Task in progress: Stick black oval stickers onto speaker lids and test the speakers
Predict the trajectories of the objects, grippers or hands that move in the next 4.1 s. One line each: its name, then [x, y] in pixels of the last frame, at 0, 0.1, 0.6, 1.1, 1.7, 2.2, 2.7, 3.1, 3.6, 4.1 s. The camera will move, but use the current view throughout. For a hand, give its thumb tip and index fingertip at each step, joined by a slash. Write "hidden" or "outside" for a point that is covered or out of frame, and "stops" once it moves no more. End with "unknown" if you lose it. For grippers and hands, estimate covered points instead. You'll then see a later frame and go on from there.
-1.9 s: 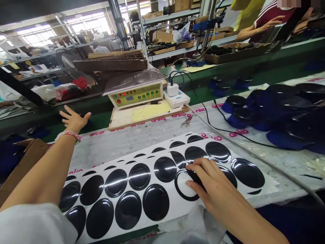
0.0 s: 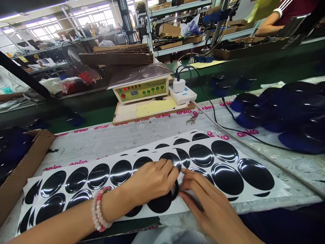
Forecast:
black sticker ring offcuts: [173, 188] [174, 188] [178, 185] [182, 183] [181, 184] [117, 162] [150, 190] [155, 199] [150, 212] [171, 184]
left hand: [170, 177]/[171, 175] [169, 171]/[172, 171] [170, 179]/[172, 173] [177, 178]/[171, 170] [175, 172]/[174, 174] [113, 146]/[122, 134] [143, 181]/[157, 168] [149, 195]/[160, 190] [138, 174]/[157, 170] [173, 184]/[170, 176]
right hand: [185, 191]/[181, 192] [185, 191]/[181, 192] [187, 190]/[182, 193] [193, 191]/[183, 189] [189, 189]/[182, 188] [189, 184]/[171, 174] [160, 192]/[156, 186] [159, 188]/[160, 185] [160, 214]/[147, 197] [182, 183]/[172, 165]

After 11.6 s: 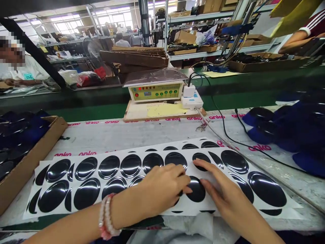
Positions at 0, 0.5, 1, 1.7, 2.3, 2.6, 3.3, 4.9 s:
left hand: [184, 185]/[185, 182] [190, 176]/[188, 161] [192, 172]/[187, 162] [191, 162]/[187, 161] [187, 164]/[188, 163] [169, 149]/[154, 151] [173, 182]/[182, 185] unknown
right hand: [199, 177]/[192, 160] [203, 171]/[196, 156] [204, 171]/[198, 153] [205, 171]/[198, 155] [207, 172]/[198, 156] [206, 171]/[198, 156] [197, 179]/[187, 164] [192, 190]/[192, 173]

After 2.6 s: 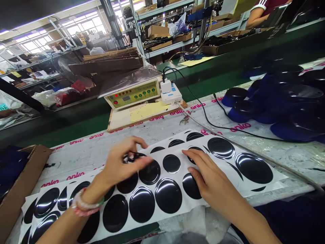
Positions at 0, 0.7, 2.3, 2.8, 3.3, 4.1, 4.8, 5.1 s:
black sticker ring offcuts: [132, 159] hidden hidden hidden [51, 241] hidden hidden hidden
white sheet of black oval stickers: [161, 182] [161, 182] [161, 182] [161, 182] [161, 182] [181, 175] [186, 174] [186, 174]
left hand: [148, 155]/[132, 161] [162, 185]/[171, 186] unknown
right hand: [192, 165]/[183, 152] [185, 175]/[173, 163] [181, 189]/[179, 171] [183, 185]/[179, 169] [185, 175]/[174, 166] [155, 198]/[151, 175] [157, 202]/[152, 175] [157, 202]/[152, 176]

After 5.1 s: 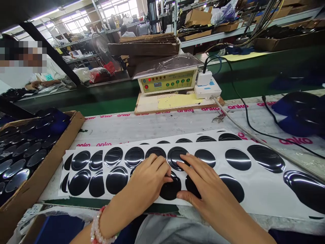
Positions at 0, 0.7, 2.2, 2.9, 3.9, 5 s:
black sticker ring offcuts: hidden [116, 173] hidden hidden hidden [130, 163]
white sheet of black oval stickers: [200, 174] [200, 174] [200, 174] [200, 174] [200, 174] [226, 175]
left hand: [168, 174]/[169, 172] [136, 161]/[128, 154] [205, 159]/[203, 146] [203, 158]/[200, 150] [197, 156]/[186, 153] [147, 151]/[142, 154]
right hand: [178, 188]/[176, 163] [182, 185]/[182, 157] [207, 181]/[204, 154] [206, 180]/[205, 151] [207, 181]/[204, 154] [187, 168]/[181, 155]

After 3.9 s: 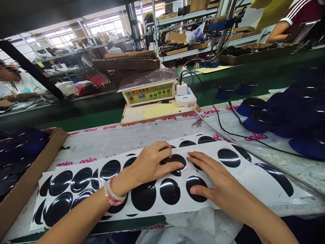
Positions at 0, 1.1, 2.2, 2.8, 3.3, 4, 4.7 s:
black sticker ring offcuts: hidden [112, 177] [69, 189] [165, 165] [158, 170] [147, 169] [146, 168]
white sheet of black oval stickers: [195, 175] [204, 176] [211, 172] stops
left hand: [177, 161]/[168, 160] [130, 162]/[125, 166] [98, 171]/[88, 170] [171, 156]/[176, 157] [170, 161]/[170, 162] [151, 159]/[159, 155] [153, 161]/[157, 157]
right hand: [190, 184]/[185, 158] [171, 175]/[165, 162] [173, 174]/[167, 161] [183, 174]/[182, 151] [183, 175]/[180, 152] [163, 175]/[161, 159] [163, 176]/[160, 160]

